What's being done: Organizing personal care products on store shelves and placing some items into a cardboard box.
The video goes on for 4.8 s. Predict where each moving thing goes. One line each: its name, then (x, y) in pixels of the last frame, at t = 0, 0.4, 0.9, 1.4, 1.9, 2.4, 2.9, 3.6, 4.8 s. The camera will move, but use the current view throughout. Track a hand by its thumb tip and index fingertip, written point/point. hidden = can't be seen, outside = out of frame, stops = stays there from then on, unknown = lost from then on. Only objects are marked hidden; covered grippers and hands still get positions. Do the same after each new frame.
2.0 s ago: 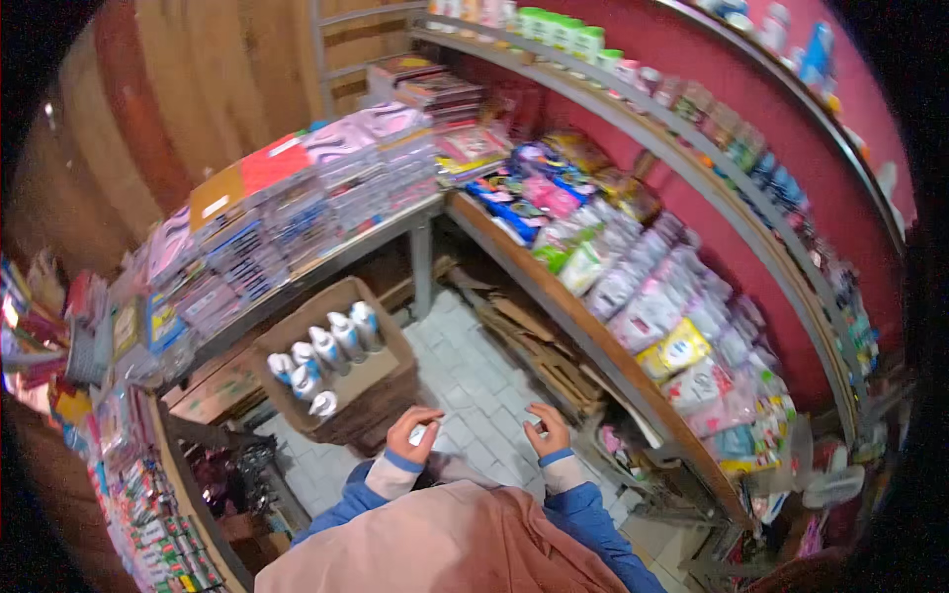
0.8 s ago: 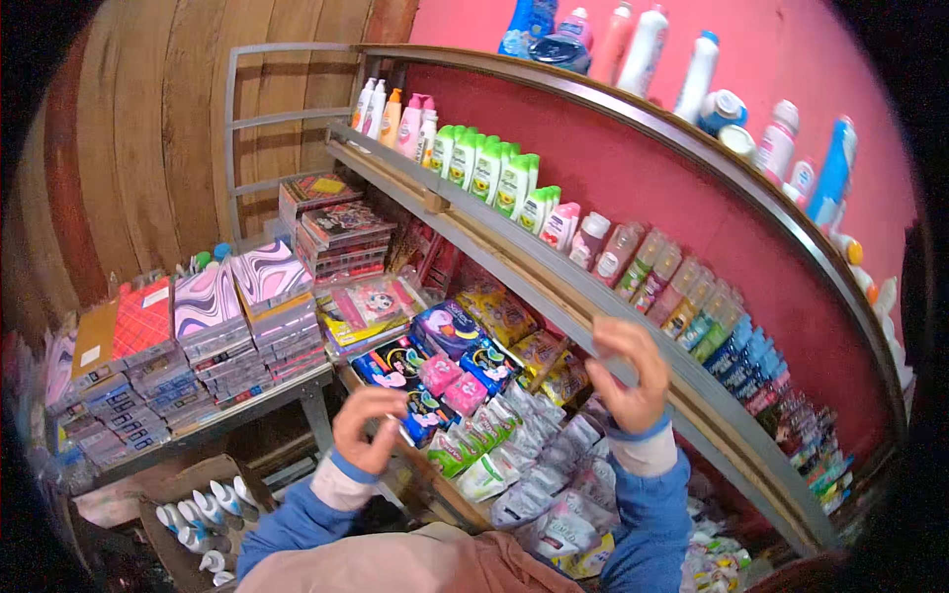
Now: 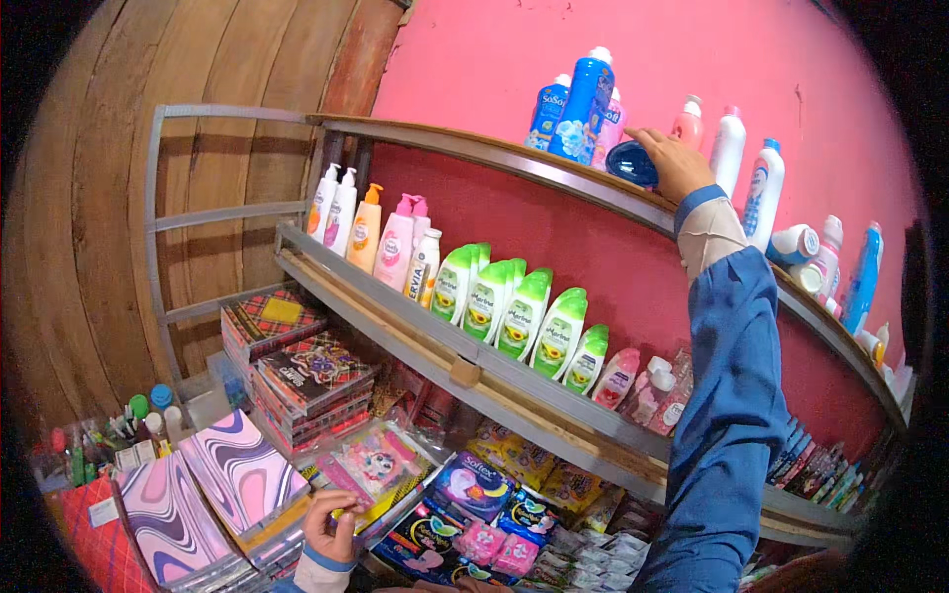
blue SoSoft detergent bottle: (632, 163) (642, 150) (668, 298) (295, 556) (213, 559) (199, 519) (222, 570) hidden hidden
blue SoSoft detergent bottle: (584, 107) (584, 107) (584, 107) (584, 107) (581, 107) (591, 108) (614, 87) (557, 586) outside
left hand: (350, 512)/(349, 502) (368, 514)/(367, 503) (451, 406)/(489, 370) (242, 554)/(271, 495) (188, 565)/(199, 520) (194, 535)/(214, 492) (209, 585)/(215, 532) outside unknown
right hand: (659, 182)/(633, 131) (675, 169)/(678, 120) (707, 337)/(736, 295) (456, 471)/(427, 457) (574, 106)/(610, 89) (582, 90)/(611, 105) (609, 74)/(627, 74) outside/(541, 542) outside

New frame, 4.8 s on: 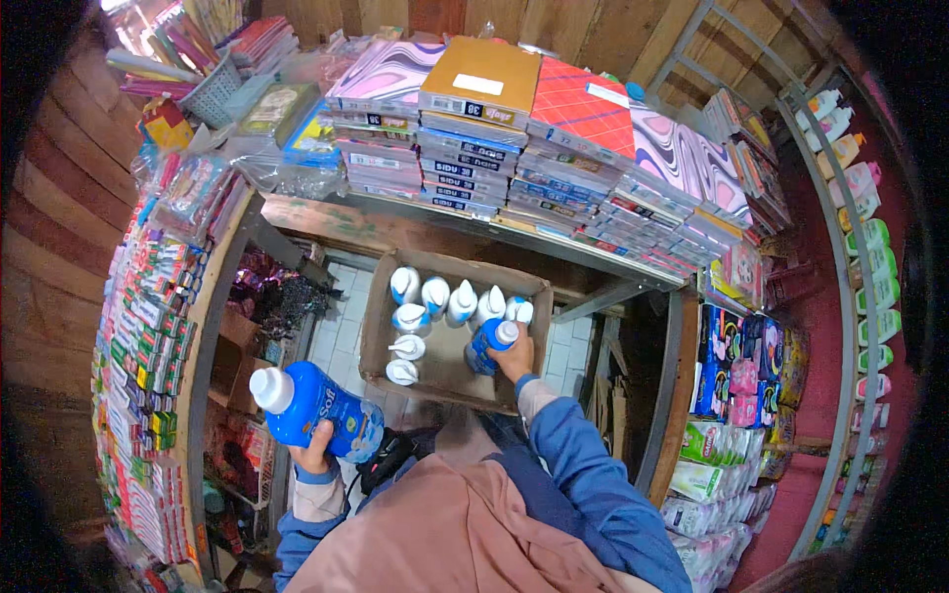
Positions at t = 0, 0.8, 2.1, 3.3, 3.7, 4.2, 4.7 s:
blue SoSoft detergent bottle: (323, 415) (337, 386) (497, 346) (614, 446) hidden hidden hidden
blue SoSoft detergent bottle: (492, 344) (486, 334) hidden (623, 423) hidden hidden hidden
left hand: (324, 425)/(306, 391) (340, 412)/(323, 379) (453, 379)/(444, 338) (730, 409)/(737, 404) (854, 342)/(862, 354) (869, 240)/(874, 241) (853, 206)/(861, 194)
right hand: (489, 349)/(509, 323) (493, 351)/(487, 343) (487, 366)/(486, 358) (761, 463)/(772, 461) unknown

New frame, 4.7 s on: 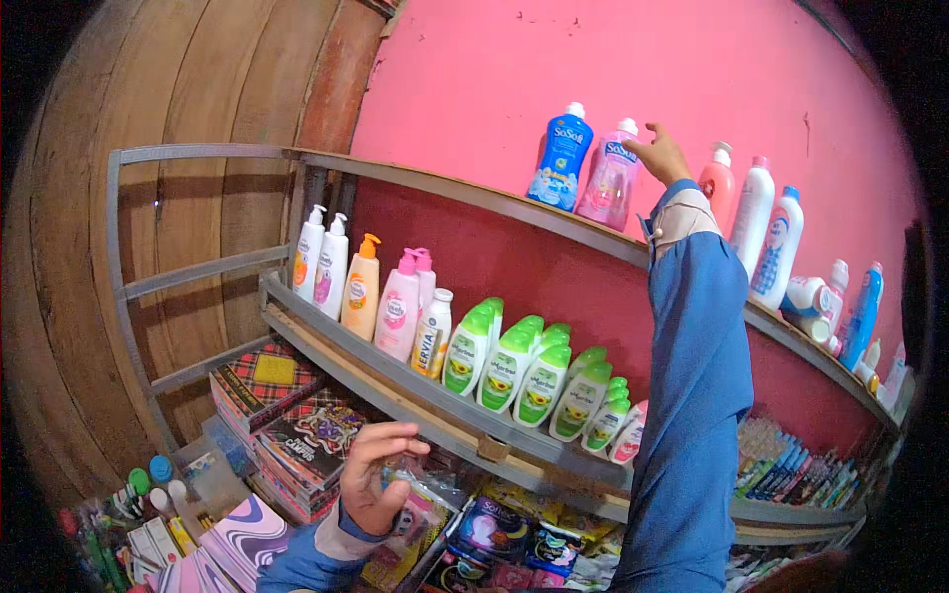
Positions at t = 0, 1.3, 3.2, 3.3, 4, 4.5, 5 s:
pink SoSoft detergent bottle: (611, 176) (630, 159) (615, 165) (614, 165) (627, 166) (614, 177) (600, 169)
left hand: (410, 477)/(405, 438) (417, 481)/(422, 448) (432, 521)/(439, 495) (428, 514)/(437, 492) (369, 476)/(350, 443) (354, 468)/(339, 437) (348, 459)/(337, 431)
right hand: (623, 141)/(647, 123) (628, 148)/(643, 123) (612, 118)/(638, 95) (606, 120)/(631, 89) (641, 122)/(677, 98) (634, 158)/(634, 128) (619, 151)/(621, 127)

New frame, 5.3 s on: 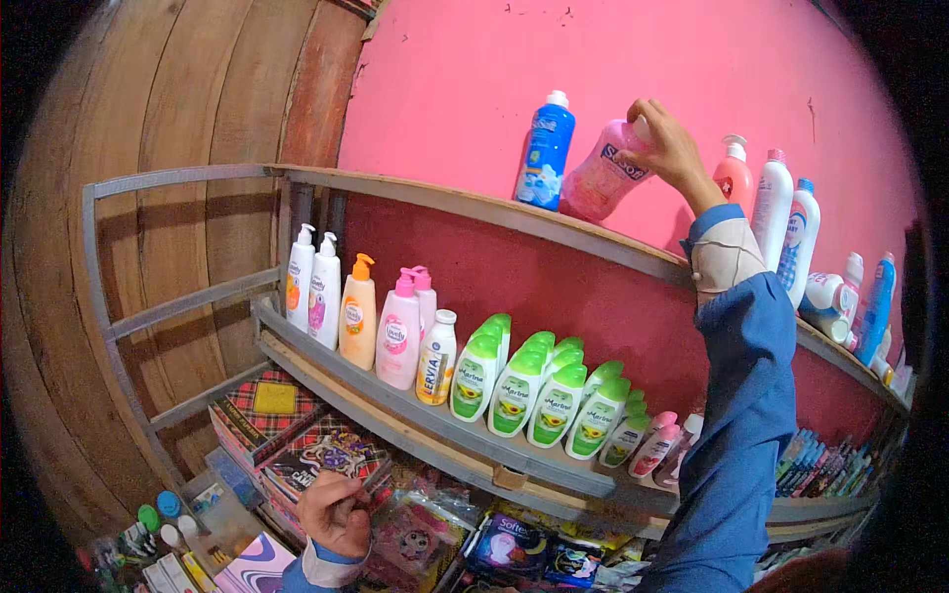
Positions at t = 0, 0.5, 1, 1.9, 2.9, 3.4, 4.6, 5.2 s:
blue SoSoft detergent bottle: (544, 153) (544, 153) (544, 153) (535, 147) (547, 166) (544, 139) (652, 565) outside
pink SoSoft detergent bottle: (608, 169) (576, 120) (346, 360) (383, 498) (378, 490) (404, 511) outside hidden
left hand: (361, 509)/(349, 478) (337, 490)/(323, 464) (335, 488)/(302, 416) (343, 512)/(365, 487) (326, 473)/(349, 441) (320, 500)/(341, 457) outside unknown
right hand: (626, 147)/(634, 118) (622, 110)/(638, 72) (361, 322)/(336, 236) (525, 156)/(529, 118) (539, 131)/(554, 111) (536, 140)/(545, 101) (687, 591)/(703, 537) outside

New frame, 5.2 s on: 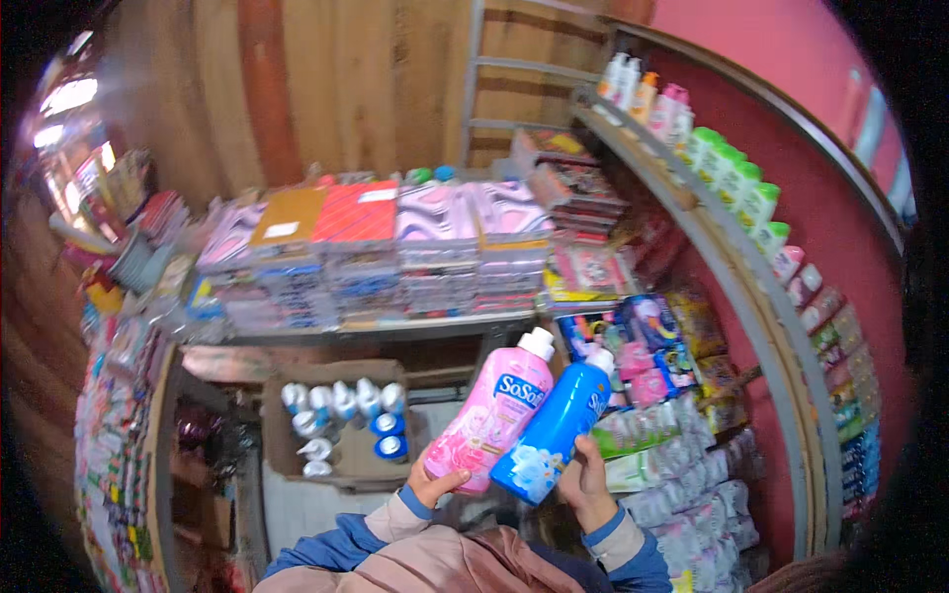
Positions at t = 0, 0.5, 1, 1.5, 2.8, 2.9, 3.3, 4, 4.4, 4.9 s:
blue SoSoft detergent bottle: (556, 430) (428, 434) (369, 444) (390, 468) (345, 455) (345, 455) (345, 455) hidden hidden hidden
pink SoSoft detergent bottle: (491, 415) (267, 471) (238, 462) (230, 435) (311, 398) (326, 398) (349, 427) (349, 429) (343, 429) (346, 438)
left hand: (468, 471)/(461, 434) (276, 535)/(272, 501) (264, 525)/(261, 495) (226, 493)/(233, 466) (262, 442)/(243, 394) (249, 445)/(230, 404) (228, 468)/(213, 441) (226, 459)/(228, 438) (258, 462)/(263, 441) (389, 508)/(399, 487)
right hand: (575, 437)/(574, 401) (428, 431)/(438, 413) (359, 455)/(368, 418) (396, 475)/(383, 451) (333, 411)/(351, 378) (340, 412)/(356, 381) (360, 434)/(355, 415) (354, 430)/(353, 421) (349, 439)/(351, 415) (466, 523)/(479, 503)

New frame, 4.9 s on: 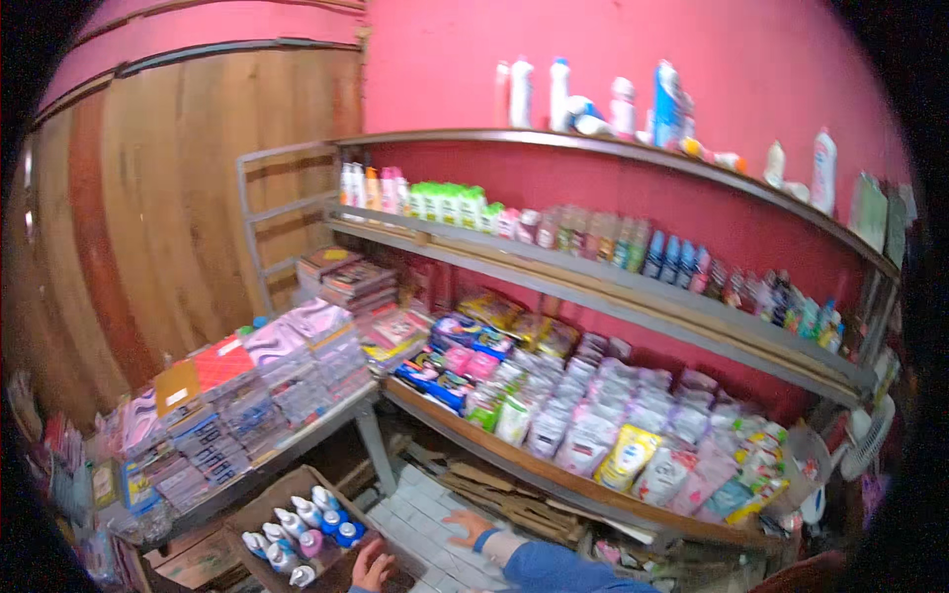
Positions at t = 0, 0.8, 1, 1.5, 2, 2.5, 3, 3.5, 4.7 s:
white baby powder bottle with pink cap: (520, 93) (520, 93) (520, 93) (519, 90) (524, 92) (432, 118) (385, 280) (381, 305) (439, 470)
white baby powder bottle with blue cap: (559, 93) (559, 93) (559, 93) (559, 93) (559, 93) (559, 93) (552, 93) (553, 91) (457, 434)
left hand: (378, 557)/(372, 541) (410, 362)/(405, 339) (345, 311)/(341, 288) (384, 231)/(385, 217) (416, 201)/(418, 184) (427, 138)/(430, 127) (390, 293)/(385, 285) (389, 321)/(377, 309) (459, 479)/(434, 476)
right hand: (445, 539)/(439, 519) (545, 287)/(537, 252) (510, 168)/(512, 136) (506, 105)/(529, 72) (514, 102)/(547, 73) (436, 141)/(454, 92) (554, 86)/(551, 57) (555, 91)/(567, 58) (475, 414)/(450, 407)

